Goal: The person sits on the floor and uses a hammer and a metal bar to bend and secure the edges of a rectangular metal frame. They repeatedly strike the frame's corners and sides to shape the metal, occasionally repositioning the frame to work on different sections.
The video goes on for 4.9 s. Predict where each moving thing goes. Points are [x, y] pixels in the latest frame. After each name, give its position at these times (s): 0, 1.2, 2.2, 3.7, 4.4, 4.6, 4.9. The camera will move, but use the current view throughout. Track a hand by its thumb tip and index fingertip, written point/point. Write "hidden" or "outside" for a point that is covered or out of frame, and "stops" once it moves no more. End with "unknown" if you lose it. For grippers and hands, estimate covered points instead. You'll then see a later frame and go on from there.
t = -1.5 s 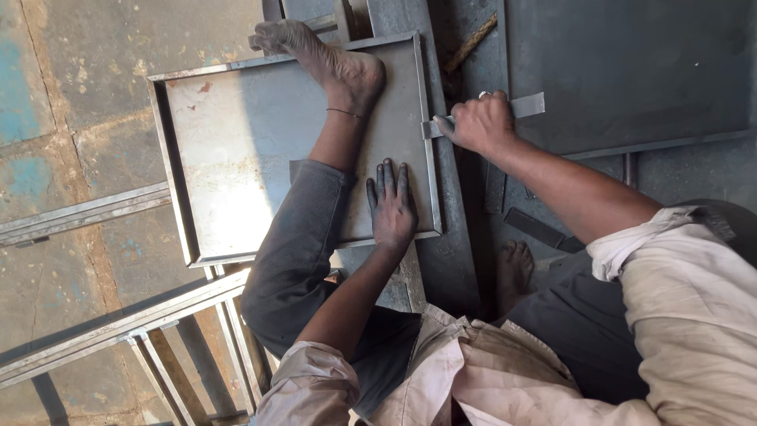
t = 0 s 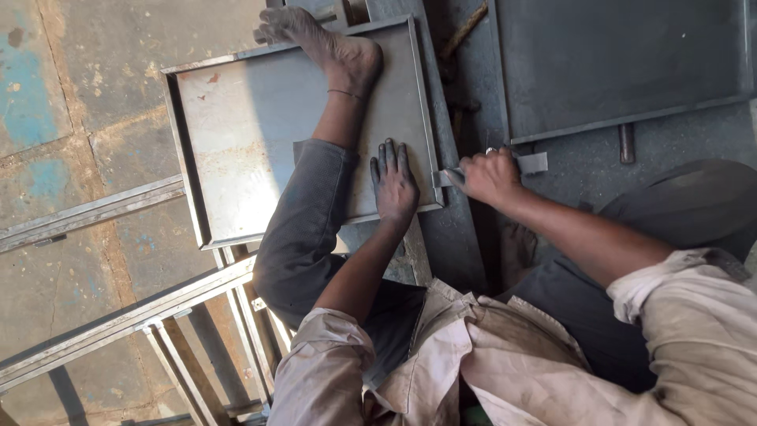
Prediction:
rectangular metal tray frame: [305, 130] [357, 161] [323, 142] [382, 151] [379, 149] [379, 164] [358, 140]
flat metal bending bar: [491, 169] [491, 197] hidden hidden hidden hidden hidden
ball-peen hammer with patterned yellow handle: [459, 128] [459, 128] [459, 128] [469, 77] [480, 76] [481, 87] [477, 81]
left hand: [404, 169]/[399, 146] [448, 250]/[424, 233] [390, 256]/[381, 245] [487, 231]/[480, 222] [487, 227]/[479, 220] [490, 227]/[483, 218] [460, 197]/[470, 177]
right hand: [445, 174]/[472, 172] [473, 195]/[479, 178] [456, 172]/[463, 167] [492, 76]/[492, 93] [494, 75]/[492, 93] [490, 73]/[490, 92] [485, 99]/[484, 110]

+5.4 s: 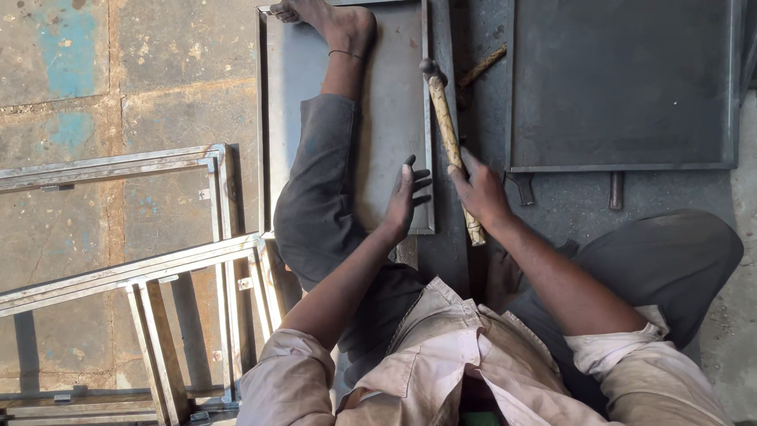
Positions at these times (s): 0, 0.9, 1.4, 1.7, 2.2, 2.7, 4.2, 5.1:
rectangular metal tray frame: [357, 118] [357, 118] [342, 101] [346, 112] [348, 106] [347, 102] [354, 100] [359, 124]
ball-peen hammer with patterned yellow handle: [452, 149] [389, 215] [372, 221] [377, 225] [362, 221] [370, 178] [362, 143] [403, 231]
left hand: [410, 168]/[414, 156] [403, 213]/[398, 211] [382, 213]/[379, 210] [383, 224]/[374, 214] [369, 206]/[363, 203] [378, 170]/[355, 165] [383, 149]/[365, 146] [414, 240]/[404, 231]
right hand: [455, 160]/[459, 149] [419, 205]/[445, 150] [415, 210]/[438, 156] [417, 213]/[425, 160] [418, 215]/[433, 160] [424, 216]/[433, 168] [419, 206]/[433, 161] [424, 220]/[439, 170]

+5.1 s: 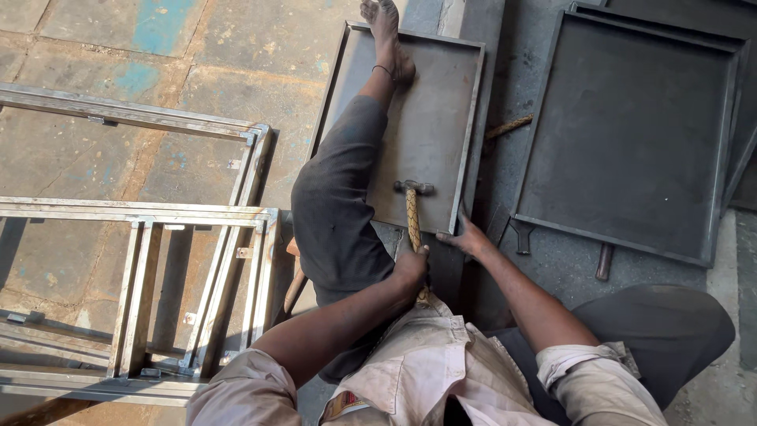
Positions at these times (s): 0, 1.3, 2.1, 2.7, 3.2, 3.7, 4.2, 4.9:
flat metal bending bar: [497, 225] [497, 225] [497, 225] [497, 225] [487, 201] [502, 179] [486, 214] [486, 232]
ball-peen hammer with patterned yellow handle: [415, 237] [498, 152] [465, 133] [490, 154] [474, 244] stops
left hand: [425, 246]/[416, 237] [427, 167]/[428, 161] [375, 180]/[378, 156] [377, 175]/[378, 156] [415, 146]/[406, 127] [419, 145]/[415, 127] [416, 144]/[416, 125] [416, 156]/[414, 134]
right hand: [436, 233]/[460, 192] [488, 148]/[493, 143] [441, 161]/[433, 161] [483, 168]/[494, 163] [477, 210]/[481, 203] [488, 180]/[506, 167] [493, 214]/[470, 197] [454, 227]/[479, 222]

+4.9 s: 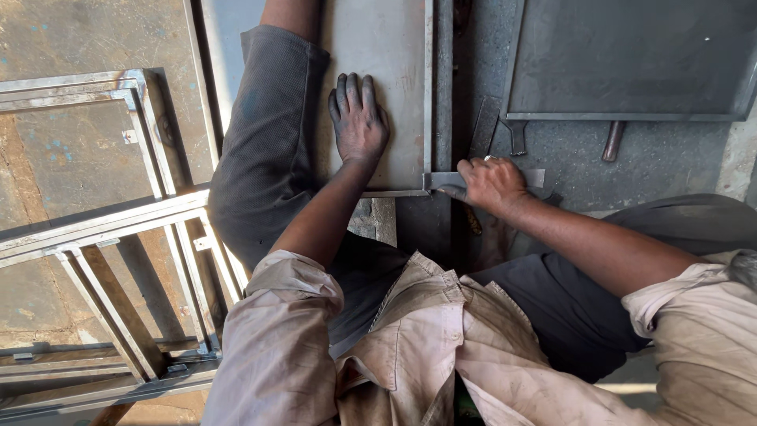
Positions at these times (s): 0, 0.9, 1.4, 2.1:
flat metal bending bar: [483, 180] [487, 156] [486, 155] [480, 119]
right hand: [443, 191]/[472, 175] [443, 176]/[478, 158] [443, 170]/[480, 154] [439, 148]/[474, 130]

